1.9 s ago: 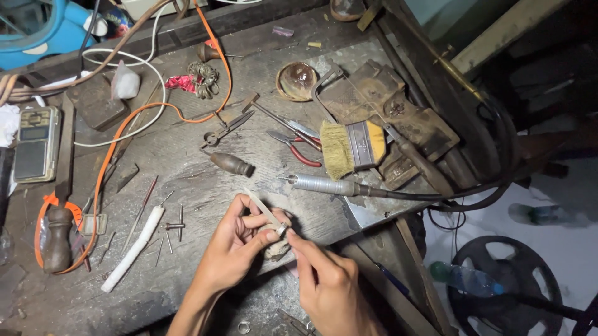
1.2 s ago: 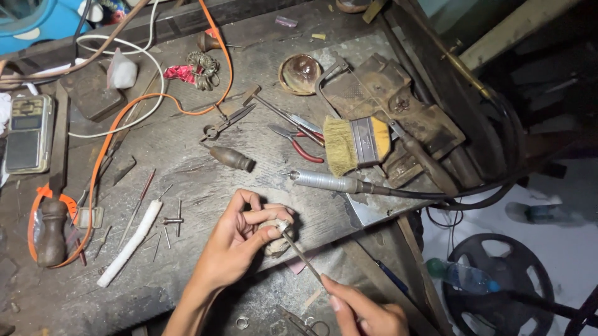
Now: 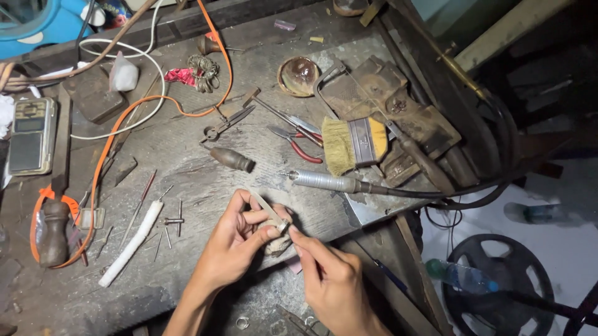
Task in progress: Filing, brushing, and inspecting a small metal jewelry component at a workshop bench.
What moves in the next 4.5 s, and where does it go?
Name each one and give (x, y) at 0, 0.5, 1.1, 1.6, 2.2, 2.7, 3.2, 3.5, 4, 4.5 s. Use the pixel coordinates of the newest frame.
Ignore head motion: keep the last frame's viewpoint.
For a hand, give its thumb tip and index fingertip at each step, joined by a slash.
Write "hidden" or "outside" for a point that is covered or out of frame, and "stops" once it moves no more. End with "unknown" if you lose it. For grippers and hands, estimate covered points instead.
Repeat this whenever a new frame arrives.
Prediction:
red-handled needle file: (284, 226) (284, 226) (306, 256) (284, 228) (294, 240) (301, 247) (311, 257) (290, 224) (292, 229) (294, 231)
left hand: (276, 229)/(258, 214) (276, 229)/(259, 215) (276, 228)/(256, 217) (277, 227)/(264, 212) (277, 225)/(261, 214) (279, 226)/(261, 216) (279, 226)/(262, 215) (279, 227)/(265, 213) (282, 227)/(281, 217) (282, 227)/(282, 220)
right hand: (303, 248)/(292, 234) (301, 248)/(293, 233) (329, 282)/(316, 263) (303, 253)/(292, 237) (313, 267)/(301, 246) (320, 278)/(306, 251) (332, 284)/(317, 264) (308, 250)/(300, 230) (309, 254)/(301, 234) (310, 255)/(302, 235)

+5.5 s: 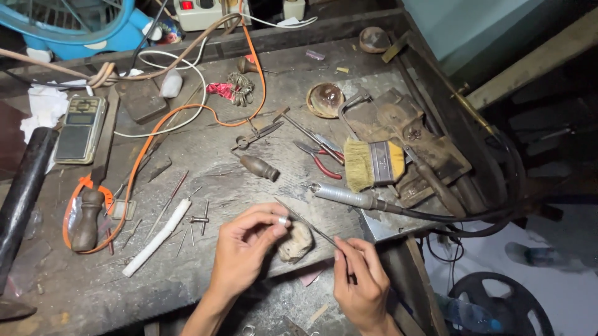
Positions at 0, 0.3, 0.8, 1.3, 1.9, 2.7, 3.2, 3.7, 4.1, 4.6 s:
wide silver ring: (283, 221) (285, 224) (287, 222) (284, 223) (276, 245) hidden hidden hidden hidden hidden
wide yellow paintbrush: (375, 162) (375, 162) (375, 162) (375, 162) (370, 170) (312, 330) (325, 327) (380, 294) (410, 298) (414, 298)
left hand: (285, 229)/(287, 226) (287, 231)/(287, 230) (291, 233)/(293, 224) (285, 234)/(282, 229) (279, 257)/(276, 237) (285, 297)/(286, 280) (304, 334)/(309, 313) (299, 331)/(297, 299) (286, 323)/(290, 283) (272, 314)/(292, 277)
right hand: (337, 251)/(338, 239) (336, 253)/(335, 240) (336, 253)/(337, 240) (361, 232)/(367, 219) (375, 185)/(395, 172) outside/(332, 313) (334, 325)/(345, 300) (380, 302)/(403, 288) (411, 301)/(436, 293) (418, 304)/(442, 295)

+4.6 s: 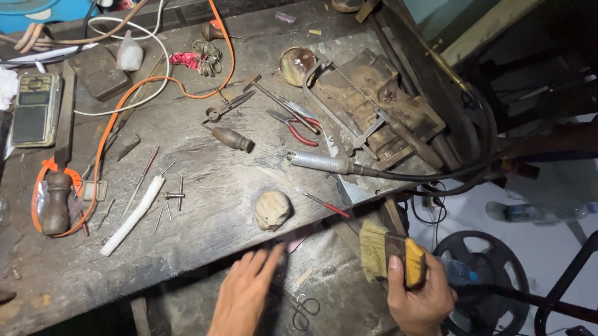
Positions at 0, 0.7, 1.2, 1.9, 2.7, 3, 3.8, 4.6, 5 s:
wide yellow paintbrush: (392, 255) (398, 254) (396, 254) (448, 241) (424, 246) (422, 244) (408, 241) (383, 265) (320, 314)
pink sandpaper sheet: (293, 244) (293, 244) (293, 244) (290, 247) (244, 267) stops
large flat metal file: (348, 235) (348, 235) (348, 235) (384, 279) (299, 248) stops
thin silver ring: hidden hidden (269, 253) (247, 305) stops
left hand: (259, 281)/(276, 245) (245, 253)/(235, 284) (264, 259)/(257, 265) (333, 268)/(347, 237) (307, 232)/(303, 233) (312, 211)/(305, 217) (243, 248)/(229, 264) (279, 278)/(281, 262) (297, 298)/(298, 273)
right hand: (395, 259)/(417, 250) (402, 258)/(422, 250) (401, 259)/(420, 250) (457, 244)/(467, 247) (430, 250)/(447, 241) (429, 249)/(445, 241) (414, 245)/(426, 238) (388, 273)/(402, 259) (330, 308)/(338, 287)

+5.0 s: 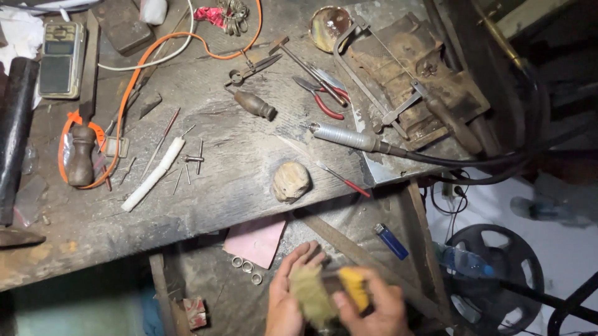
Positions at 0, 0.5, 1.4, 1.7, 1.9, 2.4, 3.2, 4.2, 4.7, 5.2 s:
wide silver ring: (247, 267) (247, 267) (247, 267) (245, 265) (245, 263) (256, 257) (276, 245) (284, 250) (282, 245) (280, 240)
wide yellow paintbrush: (329, 289) (339, 249) (352, 237) (352, 236) (354, 236) (353, 238) (337, 250) (334, 246) (336, 241) (315, 245)
left hand: (307, 272)/(310, 247) (287, 260)/(294, 242) (234, 269)/(229, 263) (257, 282)/(251, 275) (255, 276)/(253, 274) (264, 276)/(259, 275) (280, 248)/(279, 238) (291, 259)/(277, 262) (282, 255)/(280, 250) (277, 256)/(290, 239)
right hand: (340, 285)/(349, 265) (341, 251)/(355, 235) (354, 240)/(368, 229) (354, 241)/(369, 229) (356, 240)/(370, 230) (355, 241)/(369, 231) (336, 261)/(352, 244) (336, 257)/(340, 241) (330, 257)/(349, 254) (319, 257)/(332, 241)

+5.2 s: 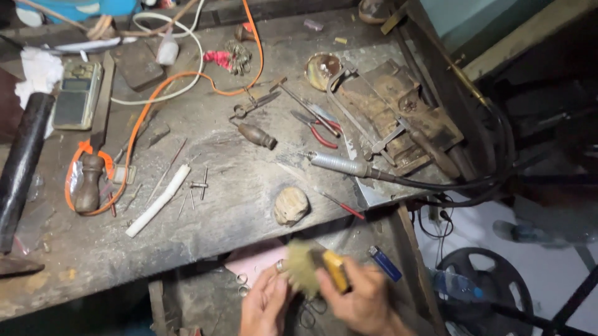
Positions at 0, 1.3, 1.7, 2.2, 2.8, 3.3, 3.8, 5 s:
wide silver ring: (280, 266) hidden (278, 196) (262, 161) hidden hidden (270, 255) (285, 282)
wide yellow paintbrush: (316, 268) (336, 242) (326, 115) (320, 101) (343, 158) (312, 172) (341, 214) (338, 262)
wooden-handled awl: (257, 136) (257, 136) (257, 136) (257, 136) (257, 136) (247, 138) (236, 141) (236, 141)
left hand: (279, 281)/(289, 264) (281, 257)/(290, 263) (283, 202)/(285, 196) (266, 165)/(266, 155) (301, 159)/(296, 159) (274, 139)/(276, 131) (275, 259)/(274, 246) (281, 287)/(283, 286)
right hand: (320, 279)/(332, 264) (335, 255)/(353, 248) (332, 121)/(341, 115) (320, 117)/(333, 75) (351, 165)/(337, 149) (329, 178)/(300, 181) (367, 215)/(324, 206) (339, 275)/(341, 251)

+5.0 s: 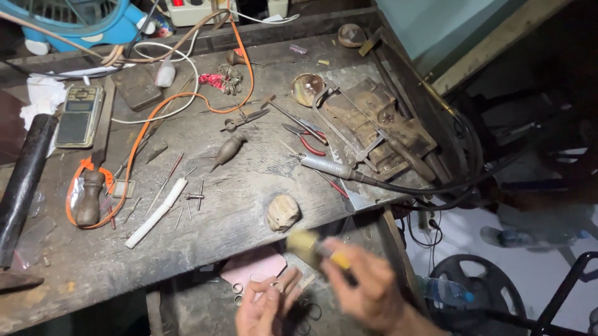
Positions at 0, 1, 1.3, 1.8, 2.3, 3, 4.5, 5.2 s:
wide silver ring: (277, 285) hidden hidden (204, 215) (200, 213) hidden (265, 233) (268, 230)
wide yellow paintbrush: (322, 253) (343, 211) (311, 234) (250, 194) (228, 223) (285, 260) (292, 165) (292, 165)
silver rotary tool handpiece: (328, 166) (328, 166) (328, 166) (328, 166) (328, 166) (328, 166) (371, 80) (346, 80)
left hand: (273, 289)/(275, 289) (252, 227)/(246, 224) (231, 224)/(244, 210) (207, 216)/(201, 209) (202, 216)/(203, 216) (253, 241)/(264, 248) (267, 236)/(268, 237) (271, 235)/(269, 234)
right hand: (324, 266)/(325, 243) (360, 226)/(351, 203) (336, 260)/(301, 238) (251, 204)/(225, 176) (272, 253)/(221, 227) (293, 270)/(286, 246) (386, 111)/(398, 109) (364, 119)/(384, 108)

